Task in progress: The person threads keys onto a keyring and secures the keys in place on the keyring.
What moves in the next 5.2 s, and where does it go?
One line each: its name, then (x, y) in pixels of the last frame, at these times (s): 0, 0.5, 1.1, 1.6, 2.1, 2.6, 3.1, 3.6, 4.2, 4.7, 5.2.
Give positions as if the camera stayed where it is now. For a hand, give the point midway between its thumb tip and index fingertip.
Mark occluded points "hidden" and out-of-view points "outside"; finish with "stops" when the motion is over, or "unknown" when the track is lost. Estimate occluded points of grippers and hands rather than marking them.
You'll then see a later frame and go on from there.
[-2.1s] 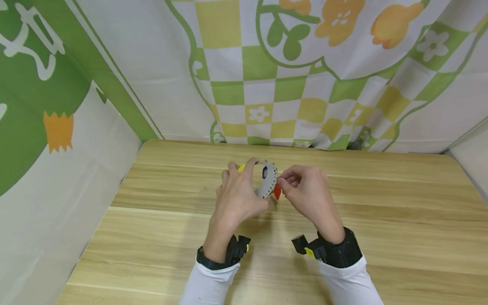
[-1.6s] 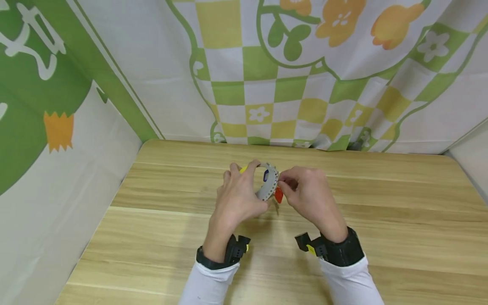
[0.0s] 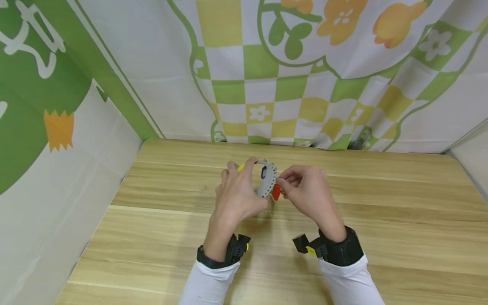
metal keyring with yellow grip and tagged keys: (265, 180) (266, 182) (263, 179) (264, 180) (263, 179) (264, 179) (261, 179) (264, 181) (279, 195) (279, 193) (275, 189)
left hand: (254, 178) (254, 179) (252, 178) (253, 179) (253, 177) (254, 178) (252, 178) (254, 179) (266, 189) (264, 187) (257, 180)
right hand: (272, 181) (271, 181) (270, 179) (270, 180) (269, 177) (269, 179) (267, 180) (272, 169) (281, 157) (282, 158) (277, 162)

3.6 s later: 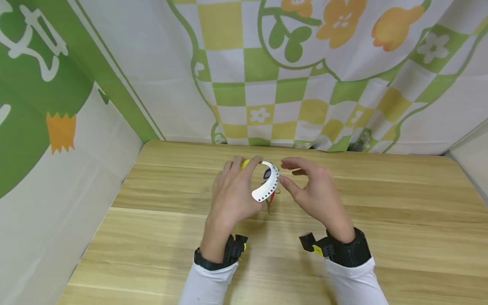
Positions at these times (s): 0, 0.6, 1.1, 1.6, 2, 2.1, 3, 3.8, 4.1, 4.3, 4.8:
metal keyring with yellow grip and tagged keys: (265, 182) (280, 197) (280, 194) (275, 190) (274, 190) (273, 190) (272, 183) (273, 170) (276, 167) (277, 166) (278, 173)
left hand: (255, 181) (267, 190) (265, 188) (257, 182) (252, 177) (249, 176) (249, 169) (251, 158) (253, 157) (254, 157) (255, 163)
right hand: (273, 171) (281, 158) (282, 159) (277, 164) (276, 167) (276, 169) (281, 170) (285, 161) (289, 157) stops

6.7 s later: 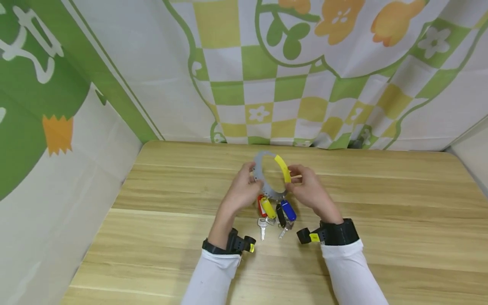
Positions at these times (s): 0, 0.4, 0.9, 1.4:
left hand: (252, 171) (255, 176) (255, 178) (257, 183)

